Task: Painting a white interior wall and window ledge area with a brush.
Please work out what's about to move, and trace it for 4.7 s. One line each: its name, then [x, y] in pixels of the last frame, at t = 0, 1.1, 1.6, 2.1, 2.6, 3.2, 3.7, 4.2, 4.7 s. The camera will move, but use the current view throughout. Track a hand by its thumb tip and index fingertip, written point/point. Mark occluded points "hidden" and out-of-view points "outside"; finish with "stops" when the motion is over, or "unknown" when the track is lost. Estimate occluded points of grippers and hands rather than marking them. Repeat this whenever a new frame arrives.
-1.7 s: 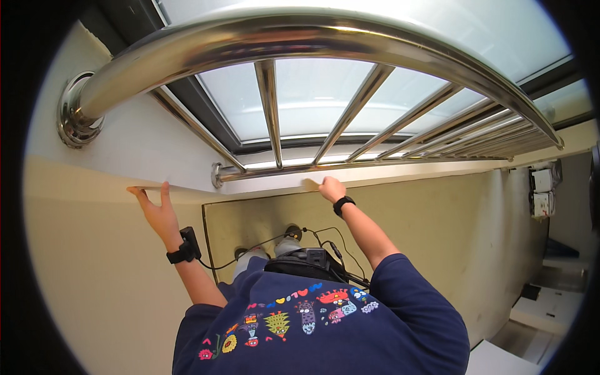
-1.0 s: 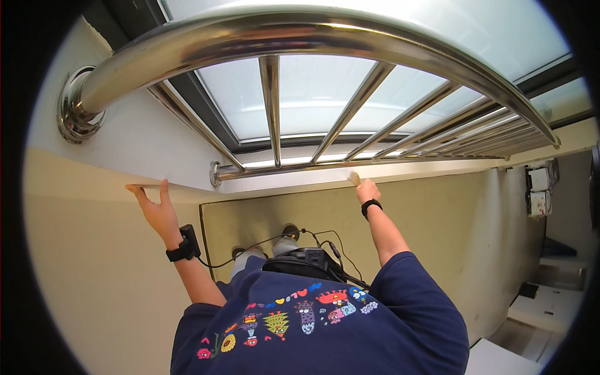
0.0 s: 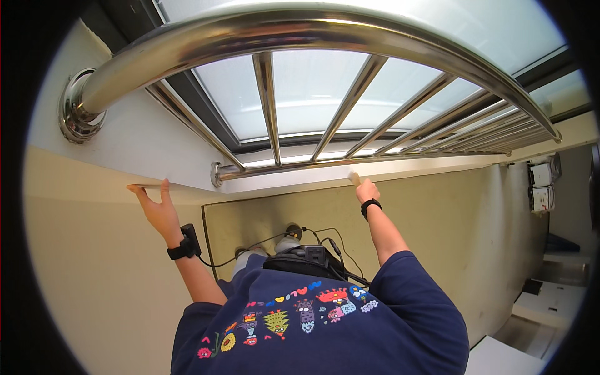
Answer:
wooden-handled paintbrush: [356, 181] [344, 196] [338, 175] [341, 176] [330, 181] [311, 184] [290, 183] [181, 170] [147, 170]
right hand: [360, 182]/[362, 184] [349, 198]/[350, 202] [342, 178]/[342, 181] [347, 179]/[345, 183] [337, 185]/[336, 187] [320, 183]/[319, 186] [296, 185]/[302, 187] [193, 171]/[199, 167] [159, 175]/[164, 172]

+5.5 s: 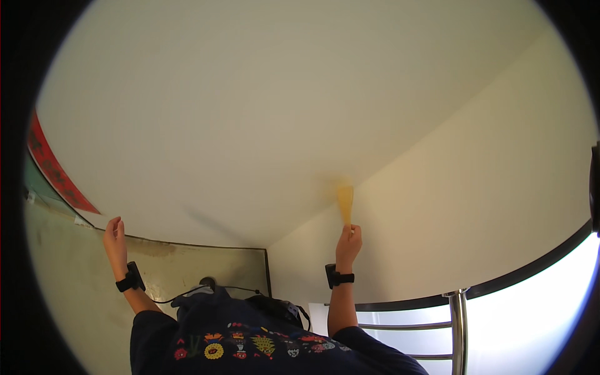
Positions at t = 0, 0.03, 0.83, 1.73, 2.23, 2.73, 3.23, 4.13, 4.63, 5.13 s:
wooden-handled paintbrush: [345, 202] [348, 201] [344, 204] [370, 198] [315, 137] [398, 195] [317, 170] [387, 198] [321, 176] [392, 205]
right hand: [345, 222]/[343, 225] [350, 222]/[347, 225] [329, 226]/[341, 215] [371, 214]/[376, 208] [319, 195]/[319, 178] [386, 223]/[387, 216] [324, 224]/[321, 210] [378, 219]/[378, 213] [335, 218]/[330, 210] [384, 225]/[384, 218]

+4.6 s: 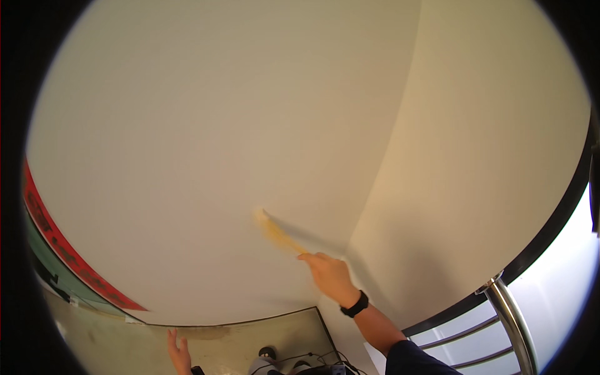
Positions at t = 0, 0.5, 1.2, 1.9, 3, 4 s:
wooden-handled paintbrush: [277, 234] [375, 220] [283, 232] [303, 234] [302, 208] [298, 226]
left hand: [183, 338]/[174, 328] [178, 288]/[164, 276] [189, 277]/[168, 268] [194, 266]/[168, 272] [192, 261]/[167, 270] unknown
right hand: [311, 263]/[303, 258] [379, 242]/[376, 237] [308, 259]/[309, 249] [311, 272]/[313, 256] [309, 255]/[314, 237] [320, 256]/[318, 240]

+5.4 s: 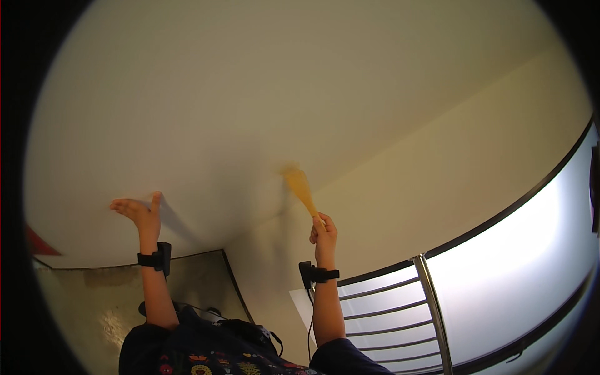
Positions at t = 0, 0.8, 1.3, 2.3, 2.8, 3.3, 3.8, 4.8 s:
wooden-handled paintbrush: [301, 190] [241, 207] [252, 209] [266, 219] [349, 185] [290, 213] [331, 189] [292, 202]
right hand: [315, 215]/[313, 212] [249, 240]/[252, 235] [266, 236]/[267, 230] [280, 238]/[279, 231] [343, 210]/[346, 202] [299, 231]/[299, 225] [345, 208]/[345, 202] [310, 224]/[308, 216]

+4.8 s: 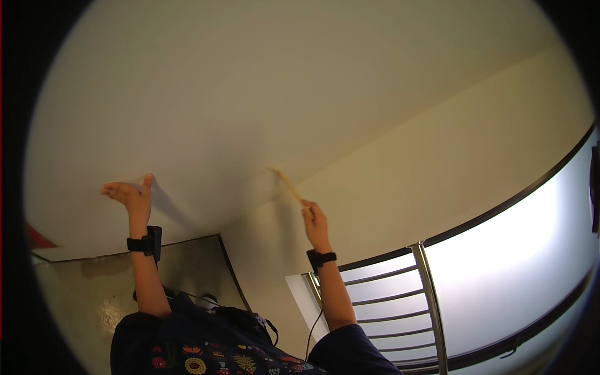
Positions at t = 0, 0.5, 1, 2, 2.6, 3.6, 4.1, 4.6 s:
wooden-handled paintbrush: [288, 186] [315, 173] [226, 192] [242, 196] [228, 202] [301, 186] [276, 183] [286, 177]
right hand: [306, 208]/[304, 200] [315, 195]/[318, 190] [251, 224]/[251, 213] [257, 227]/[255, 222] [253, 228]/[253, 222] [301, 210]/[302, 204] [291, 211]/[291, 204] [302, 206]/[301, 199]

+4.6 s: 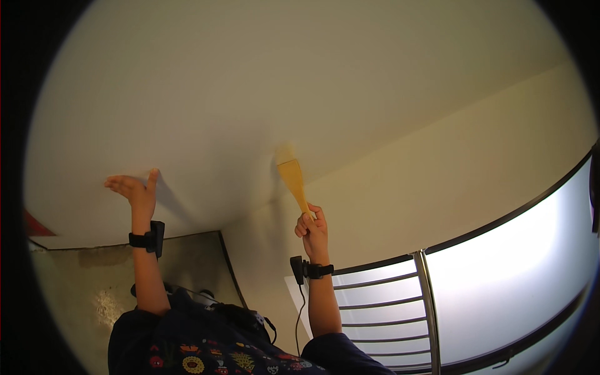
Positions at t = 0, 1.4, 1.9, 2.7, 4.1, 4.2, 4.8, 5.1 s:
wooden-handled paintbrush: [293, 180] [259, 209] [349, 169] [277, 199] [309, 189] [325, 185] [224, 193] [238, 189]
right hand: [308, 210]/[308, 202] [274, 221]/[276, 230] [349, 197]/[343, 192] [292, 215]/[286, 216] [314, 209]/[308, 210] [329, 206]/[324, 207] [244, 226]/[246, 223] [255, 220]/[257, 217]

